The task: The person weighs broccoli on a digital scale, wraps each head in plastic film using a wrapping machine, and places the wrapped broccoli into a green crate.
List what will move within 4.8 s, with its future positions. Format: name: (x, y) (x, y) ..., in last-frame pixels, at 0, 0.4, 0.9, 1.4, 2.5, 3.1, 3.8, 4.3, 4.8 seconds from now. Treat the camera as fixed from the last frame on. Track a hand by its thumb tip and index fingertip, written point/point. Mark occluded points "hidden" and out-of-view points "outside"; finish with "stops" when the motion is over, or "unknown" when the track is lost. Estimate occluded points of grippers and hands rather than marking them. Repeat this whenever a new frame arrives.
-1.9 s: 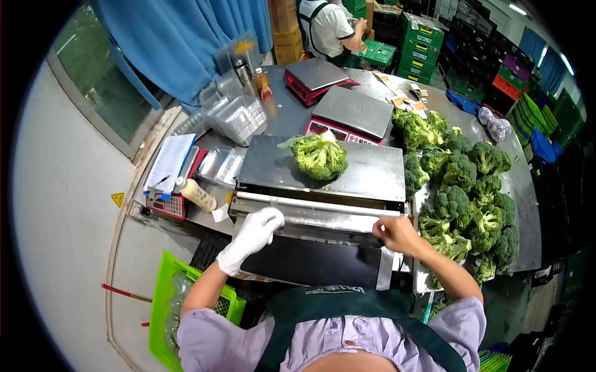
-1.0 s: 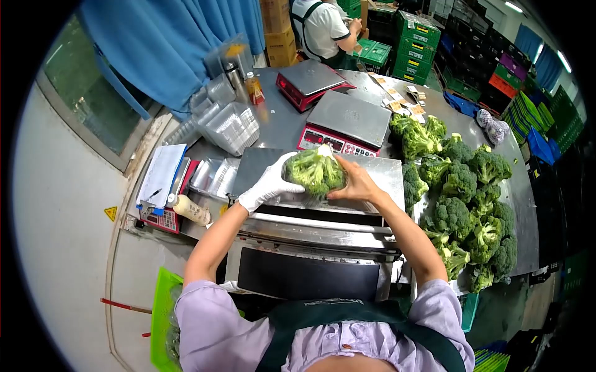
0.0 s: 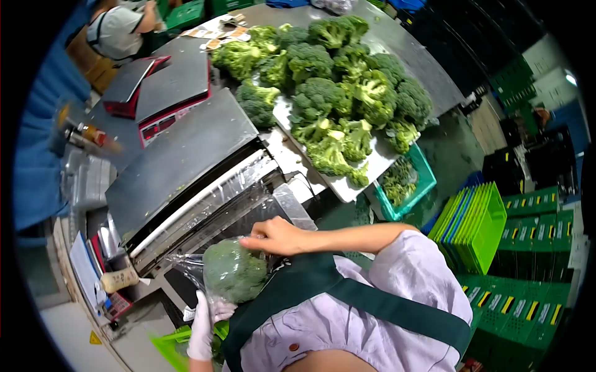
broccoli head: (235, 271) (252, 268) (250, 264) (234, 346) outside outside (213, 351) hidden hidden
left hand: (195, 289)/(222, 297) (189, 286)/(201, 303) (222, 258)/(223, 260) (223, 315)/(235, 297) (216, 337)/(226, 314) (219, 371)/(208, 353) (225, 341)/(212, 351) (225, 338)/(208, 346) (189, 341)/(188, 343)
right hand: (244, 245)/(260, 241) (271, 238)/(283, 239) (261, 227)/(273, 228) (227, 282)/(229, 272) (215, 371)/(239, 371) (177, 324)/(195, 336) (210, 326)/(217, 327) (219, 308)/(222, 304) (341, 85)/(349, 77)

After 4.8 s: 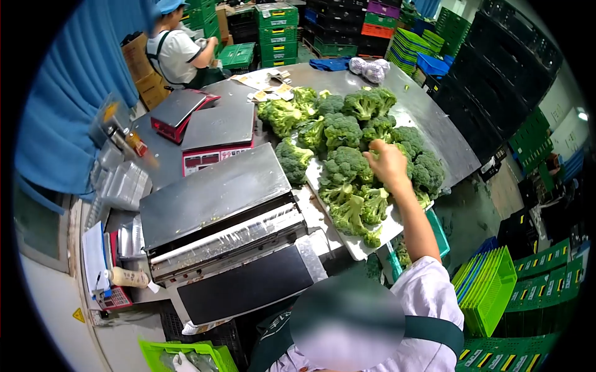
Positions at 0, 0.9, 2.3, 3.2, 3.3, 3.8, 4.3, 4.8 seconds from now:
broccoli head: (384, 156) (398, 159) (194, 206) (191, 195) (189, 196) (213, 267) (250, 299) (263, 294)
left hand: (179, 353)/(178, 355) (164, 302)/(160, 299) (181, 261)/(180, 260) (190, 224)/(163, 186) (190, 220)/(162, 186) (208, 299)/(178, 265) (220, 296)/(238, 323) (230, 320)/(230, 328)
right hand: (366, 157)/(373, 150) (410, 155)/(416, 149) (253, 231)/(247, 229) (211, 213)/(201, 165) (205, 208)/(200, 167) (226, 266)/(222, 240) (252, 274)/(255, 293) (287, 274)/(288, 286)

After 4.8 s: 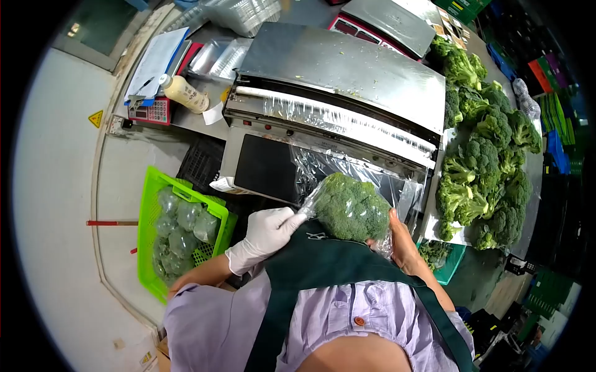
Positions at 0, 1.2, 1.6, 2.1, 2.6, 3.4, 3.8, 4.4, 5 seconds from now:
broccoli head: (351, 208) (342, 232) (339, 269) (341, 257) (318, 267) (184, 261) (186, 251) (192, 249) (189, 246)
left hand: (301, 215)/(288, 222) (339, 196)/(350, 199) (332, 224)/(342, 222) (292, 214)/(304, 209) (302, 289)/(296, 222) (187, 273)/(169, 263) (188, 266)/(171, 250) (185, 259)/(179, 238) (192, 265)/(168, 240)
right hand: (391, 208)/(373, 216) (375, 202)/(381, 210) (345, 173)/(357, 167) (345, 225)/(314, 245) (329, 191)/(286, 208) (229, 242)/(226, 236) outside outside (194, 256)/(181, 249)

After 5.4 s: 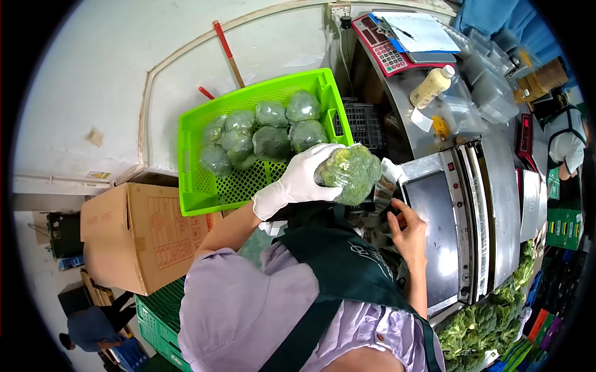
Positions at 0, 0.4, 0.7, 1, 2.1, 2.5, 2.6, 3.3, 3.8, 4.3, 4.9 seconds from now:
broccoli head: (349, 174) (349, 180) (366, 216) (393, 229) (395, 229) (316, 173) (292, 167) (266, 174) (276, 176) hidden hidden
left hand: (339, 191)/(342, 149) (336, 193)/(346, 154) (361, 223)/(394, 190) (391, 236)/(415, 195) (398, 232)/(408, 194) (290, 153)/(308, 153) (265, 152)/(279, 153) (247, 166)/(255, 172) (257, 174)/(253, 176) (365, 131)/(367, 127) (453, 209)/(455, 208)
right hand: (391, 215)/(396, 201) (377, 212)/(388, 191) (376, 246)/(382, 202) (387, 261)/(405, 232) (388, 259)/(416, 235) (361, 229)/(379, 199) (359, 229)/(372, 202) (360, 225)/(364, 212) (354, 223)/(357, 212) (440, 281)/(444, 272) outside

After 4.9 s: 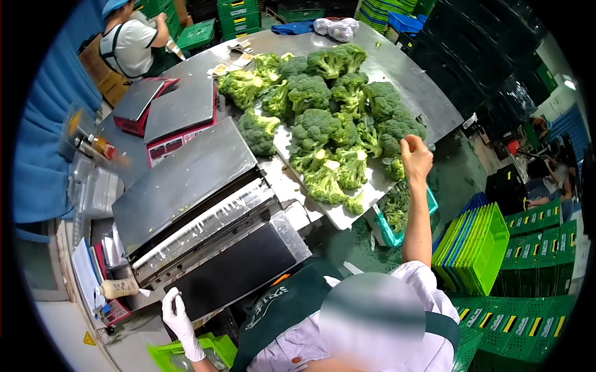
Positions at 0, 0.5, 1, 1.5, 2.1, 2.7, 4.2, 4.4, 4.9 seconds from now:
broccoli head: (400, 136) (400, 138) (391, 123) (208, 209) (161, 140) (181, 106) (157, 197) stops
left hand: (177, 298)/(176, 294) (195, 289)/(194, 284) (211, 282)/(209, 272) (194, 238)/(186, 204) (154, 156)/(132, 138) (118, 187)/(118, 180) (146, 255)/(144, 243) (155, 261)/(156, 252) (148, 268)/(150, 257)
right hand: (401, 141)/(409, 136) (403, 140)/(419, 120) (394, 144)/(417, 122) (244, 227)/(231, 227) (170, 135)/(172, 120) (186, 105)/(194, 92) (166, 191)/(158, 178) (202, 197)/(194, 197) (230, 215)/(223, 215)

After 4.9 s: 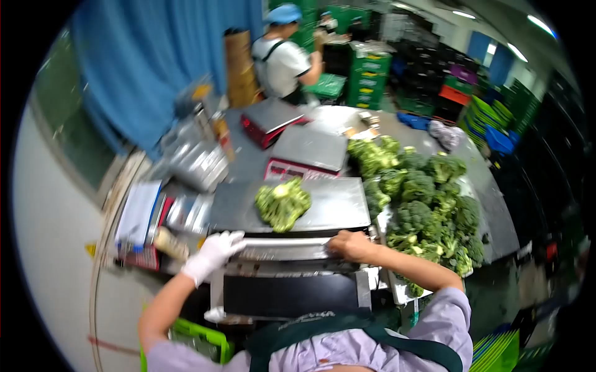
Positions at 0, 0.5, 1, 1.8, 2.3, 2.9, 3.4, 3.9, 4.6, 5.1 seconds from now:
broccoli head: (282, 204) (282, 204) (283, 202) (295, 301) (296, 309) (295, 309) (299, 311) (302, 339) (310, 345) (325, 338)
left hand: (234, 250)/(244, 244) (237, 269)/(235, 270) (266, 216)/(265, 188) (273, 294)/(279, 294) (267, 315)/(275, 324) (244, 301)/(241, 308) (280, 306)/(280, 298) (289, 326)/(299, 311) (298, 301)/(311, 300) (275, 294)/(287, 296)
right hand: (336, 251)/(330, 248) (346, 272)/(342, 272) (306, 224)/(304, 181) (307, 281)/(315, 295) (327, 297)/(330, 300) (348, 284)/(356, 290) (314, 301)/(318, 296) (308, 309)/(317, 309) (258, 341)/(269, 333) (291, 342)/(288, 349)

